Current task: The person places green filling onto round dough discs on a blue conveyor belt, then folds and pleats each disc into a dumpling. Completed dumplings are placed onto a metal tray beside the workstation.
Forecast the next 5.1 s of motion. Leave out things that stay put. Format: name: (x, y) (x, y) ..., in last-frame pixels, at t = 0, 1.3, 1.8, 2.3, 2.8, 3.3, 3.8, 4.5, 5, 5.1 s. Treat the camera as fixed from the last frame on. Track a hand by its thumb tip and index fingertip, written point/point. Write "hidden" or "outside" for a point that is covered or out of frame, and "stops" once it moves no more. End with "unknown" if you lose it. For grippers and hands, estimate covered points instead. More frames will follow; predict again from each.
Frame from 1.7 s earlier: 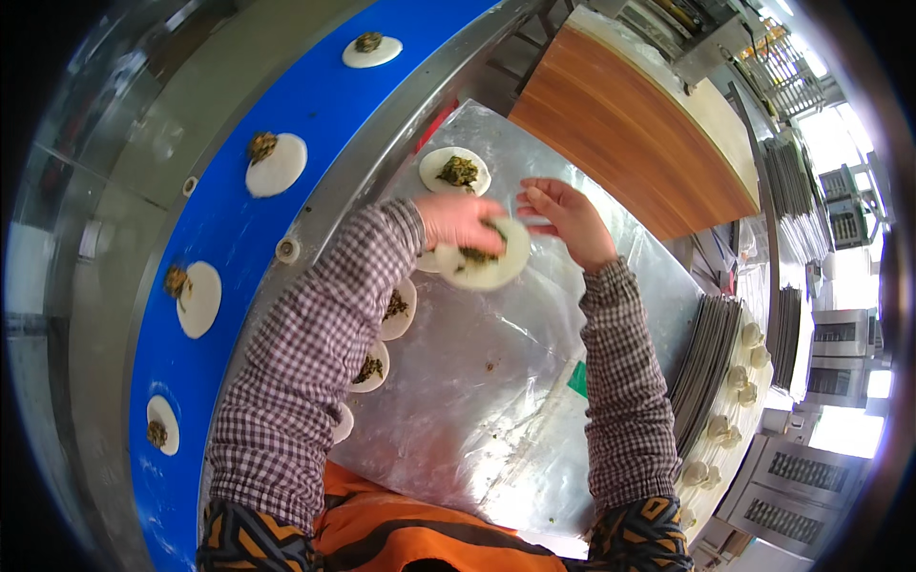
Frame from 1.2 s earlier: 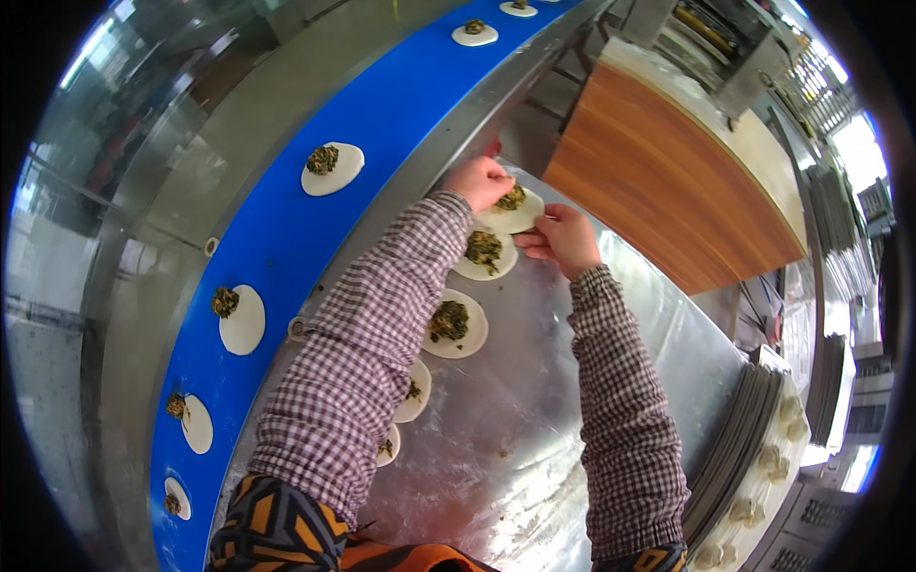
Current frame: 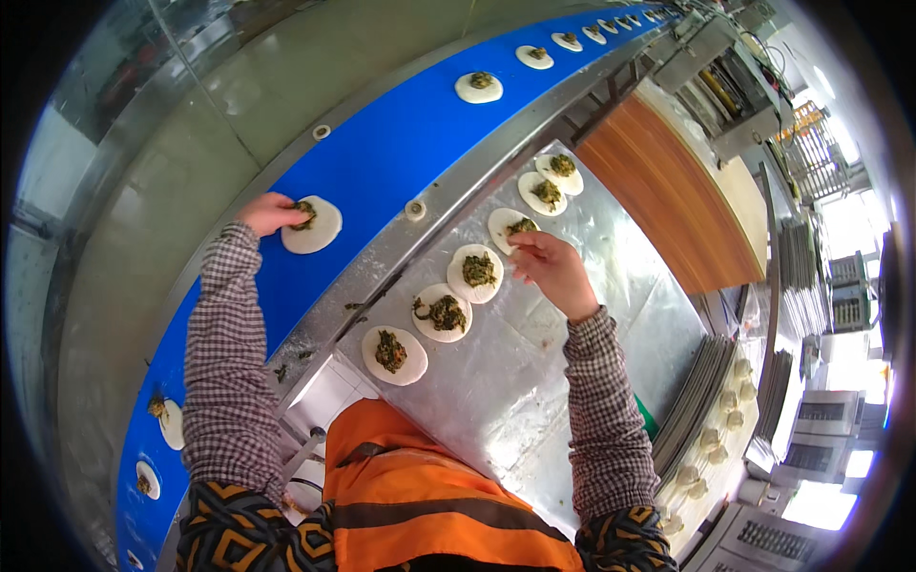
dough disc with green filling: (309, 225) (596, 218) stops
dough disc with green filling: (475, 273) (475, 273) (475, 273) (471, 275) (462, 255) stops
dough disc with green filling: (442, 312) (442, 312) (442, 312) (442, 312) (442, 312) (421, 306) (413, 308) stops
dough disc with green filling: hidden hidden (532, 69) (532, 69) (532, 69) (532, 69) (330, 229) (245, 317) (196, 381) (207, 372)
dough disc with green filling: hidden hidden hidden hidden (509, 79) (509, 79) (509, 79) (330, 209) (268, 270) (302, 262)
left hand: (305, 221)/(295, 209) (584, 196)/(582, 183) (477, 222)/(479, 209) (447, 256)/(450, 248) (409, 280)/(409, 273) (402, 287)/(404, 274) (321, 225)/(306, 202) (240, 324)/(228, 311) (188, 372)/(191, 353) (188, 363)/(195, 341)
right hand: (520, 258)/(512, 244) (620, 224)/(630, 211) (527, 247)/(529, 238) (501, 293)/(503, 276) (479, 322)/(479, 306) (444, 332)/(443, 315) (446, 159)/(437, 132) (326, 198)/(345, 173) (258, 277)/(266, 242) (300, 257)/(301, 233)

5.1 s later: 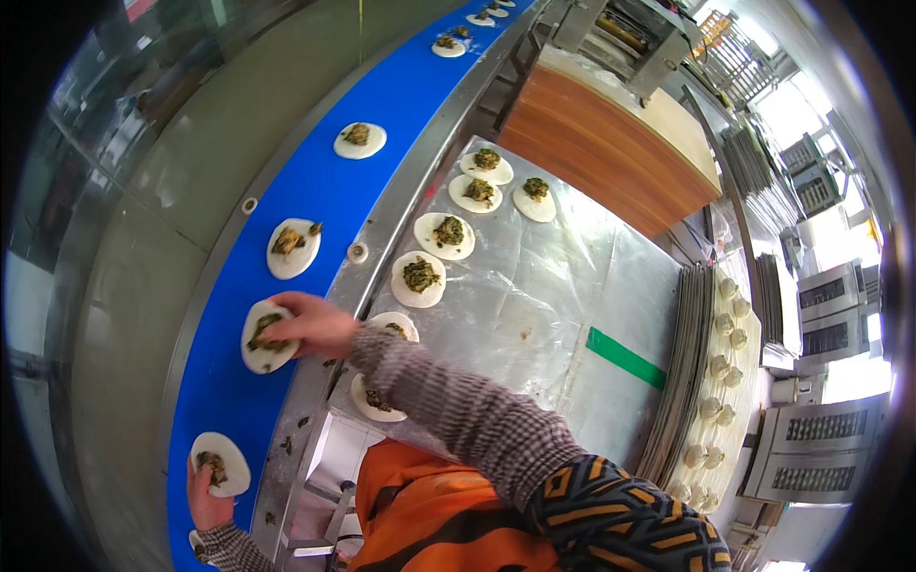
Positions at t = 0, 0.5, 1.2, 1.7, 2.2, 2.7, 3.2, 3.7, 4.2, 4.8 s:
dough disc with green filling: (220, 465) (486, 282) (490, 261) stops
dough disc with green filling: (269, 336) (512, 231) (521, 231) stops
dough disc with green filling: (359, 140) (359, 140) (252, 300) (229, 383) (206, 461) (216, 522) (323, 490) (463, 388) (461, 364) (461, 364)
dough disc with green filling: (449, 46) (449, 46) (449, 46) (449, 46) (449, 46) (247, 317) (245, 402) (471, 314) (476, 307) (476, 307)
dough disc with green filling: hidden hidden (449, 36) (449, 36) (449, 36) (449, 36) (449, 36) (449, 36) (449, 36) (286, 354)
dough disc with green filling: hidden hidden hidden (346, 42) (346, 42) (346, 42) (346, 42) (346, 42) (346, 42) (273, 257)
left hand: (202, 461)/(200, 438) (503, 278)/(498, 264) (262, 320)/(233, 292) (231, 390)/(219, 376) (207, 464)/(197, 452) (205, 530)/(200, 511) (309, 484)/(318, 464) (474, 376)/(473, 372) (299, 287)/(277, 262) (268, 355)/(255, 344)
right hand: (265, 332)/(260, 308) (522, 226)/(525, 217) (460, 243)/(453, 224) (246, 347)/(243, 325) (338, 174)/(318, 153) (251, 310)/(269, 274) (251, 404)/(249, 365) (480, 310)/(480, 287) (481, 261)/(481, 239) (312, 245)/(305, 229)

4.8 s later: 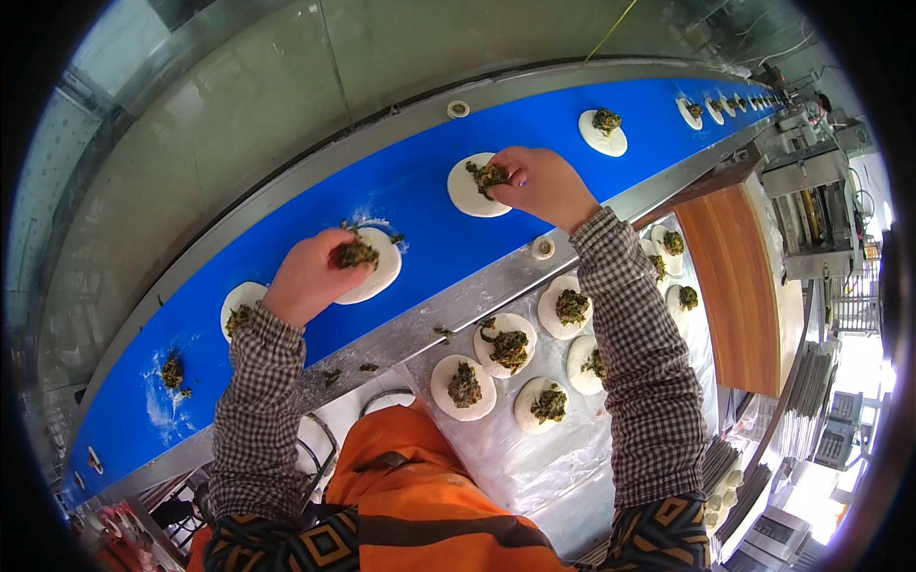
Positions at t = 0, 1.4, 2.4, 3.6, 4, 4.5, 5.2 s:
dough disc with green filling: (365, 265) (482, 460) (491, 452) stops
dough disc with green filling: (479, 186) (605, 472) (571, 436) stops
dough disc with green filling: (688, 112) (688, 112) (452, 194) (225, 347) (602, 420) (609, 411) (609, 411)
dough disc with green filling: hidden hidden (588, 148) (431, 268) (657, 406) (645, 387) (645, 387)
dough disc with green filling: hidden hidden (759, 269) (759, 269) (759, 269) (759, 269) (413, 232)
left hand: (368, 271)/(354, 244) (487, 478)/(494, 446) (470, 195)/(467, 161) (210, 319)/(219, 287) (615, 439)/(623, 412) (618, 400)/(621, 379) (386, 227)/(376, 203)
right hand: (497, 195)/(496, 171) (601, 461)/(602, 439) (605, 167)/(606, 135) (424, 283)/(453, 237) (664, 403)/(666, 380) (655, 388)/(673, 373) (622, 206)/(625, 183)

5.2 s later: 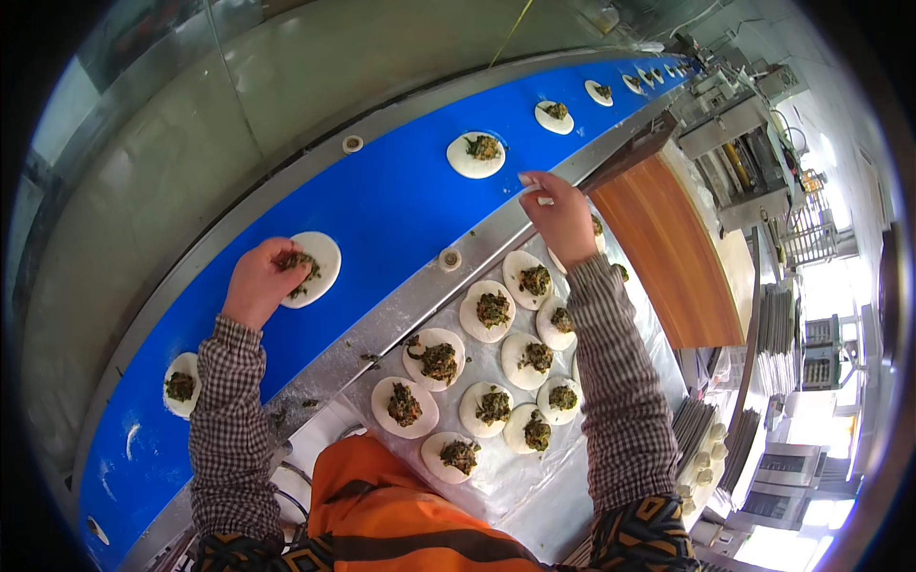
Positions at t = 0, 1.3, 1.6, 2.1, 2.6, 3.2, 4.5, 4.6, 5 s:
dough disc with green filling: (308, 269) (279, 409) (600, 359) (614, 357) (615, 349) stops
dough disc with green filling: (477, 153) (393, 285) (646, 332) (631, 313) hidden hidden (640, 315) stops
dough disc with green filling: (598, 92) (598, 92) (598, 92) (598, 92) (340, 207) (277, 305) (212, 438) (236, 423) (529, 417)
dough disc with green filling: (631, 83) (631, 83) (631, 83) (631, 83) (631, 83) (450, 170) (268, 350) (339, 344) (662, 368)
left hand: (303, 269)/(293, 248) (229, 385)/(256, 370) (583, 333)/(587, 326) (621, 356)/(612, 336) (365, 234)/(356, 193) (256, 293)/(237, 266) (187, 427)/(202, 405) (221, 418)/(235, 394) (569, 429)/(570, 404)
right hand: (523, 203)/(522, 181) (400, 298)/(404, 250) (644, 325)/(644, 308) (636, 315)/(636, 311) (615, 261)/(616, 247) (462, 176)/(453, 155) (255, 350)/(268, 308) (297, 335)/(318, 289) (652, 368)/(653, 340)

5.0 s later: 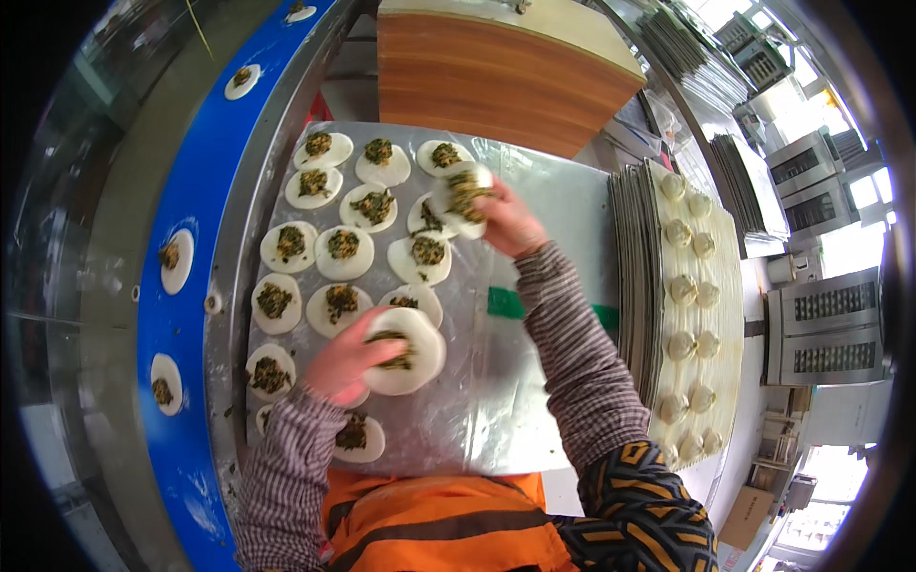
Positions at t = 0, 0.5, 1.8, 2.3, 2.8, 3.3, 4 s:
dough disc with green filling: (401, 350) (490, 285) (478, 280) stops
dough disc with green filling: (464, 199) (512, 182) stops
dough disc with green filling: (299, 13) (299, 13) (299, 13) (176, 384) (144, 458) (182, 530) (474, 357)
dough disc with green filling: hidden hidden (186, 164) (186, 164) (172, 290) (167, 379) (494, 228)
left hand: (396, 351)/(400, 319) (498, 291)/(492, 267) (181, 360)/(169, 350) (183, 390)/(167, 379) (191, 464)/(178, 463) (194, 521)/(194, 511) (492, 363)/(491, 338)
right hand: (467, 204)/(453, 174) (525, 187)/(534, 179) (517, 166)/(512, 142) (211, 185)/(195, 172) (193, 285)/(189, 251) (179, 387)/(168, 347) (507, 224)/(522, 209)

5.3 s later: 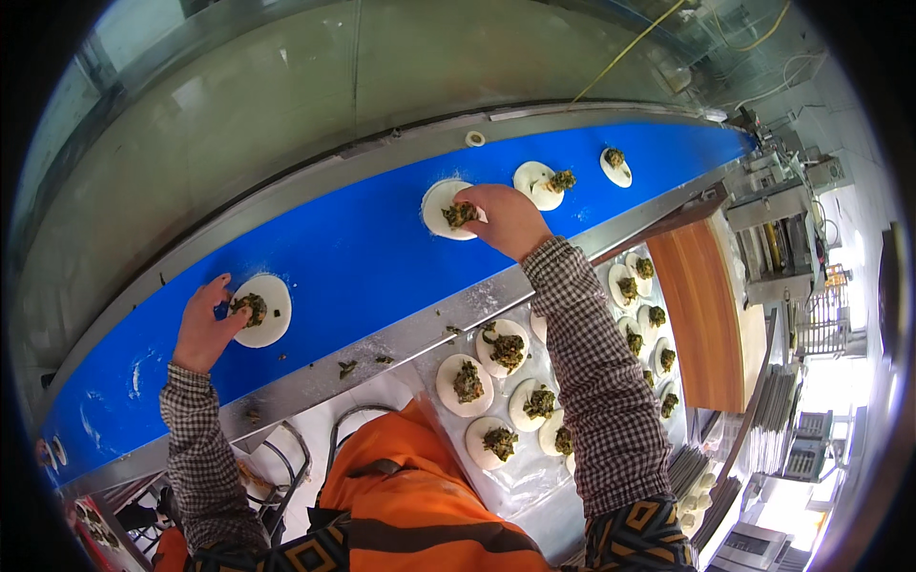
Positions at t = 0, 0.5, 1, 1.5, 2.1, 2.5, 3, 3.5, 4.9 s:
dough disc with green filling: (261, 309) (188, 354) (450, 455) (519, 488) (522, 486) stops
dough disc with green filling: (452, 209) (359, 243) (568, 415) (555, 490) stops
dough disc with green filling: (540, 184) (540, 184) (540, 184) (540, 184) (217, 315) (171, 353) (120, 387) (256, 367) (509, 493)
dough disc with green filling: (615, 166) (615, 166) (615, 166) (615, 166) (324, 272) (240, 307) (183, 335) (507, 446) (636, 546)
left hand: (242, 311)/(231, 288) (179, 355)/(177, 335) (426, 462)/(443, 433) (524, 486)/(533, 467) (228, 327)/(220, 298) (164, 356)/(142, 330) (120, 373)/(111, 356) (236, 372)/(259, 349) (538, 526)/(550, 507)
right hand: (468, 226)/(460, 197) (353, 259)/(369, 228) (570, 449)/(594, 415) (572, 495)/(590, 483) (363, 265)/(347, 224) (278, 300)/(291, 253) (192, 346)/(187, 310) (457, 392)/(462, 349) (608, 508)/(621, 504)

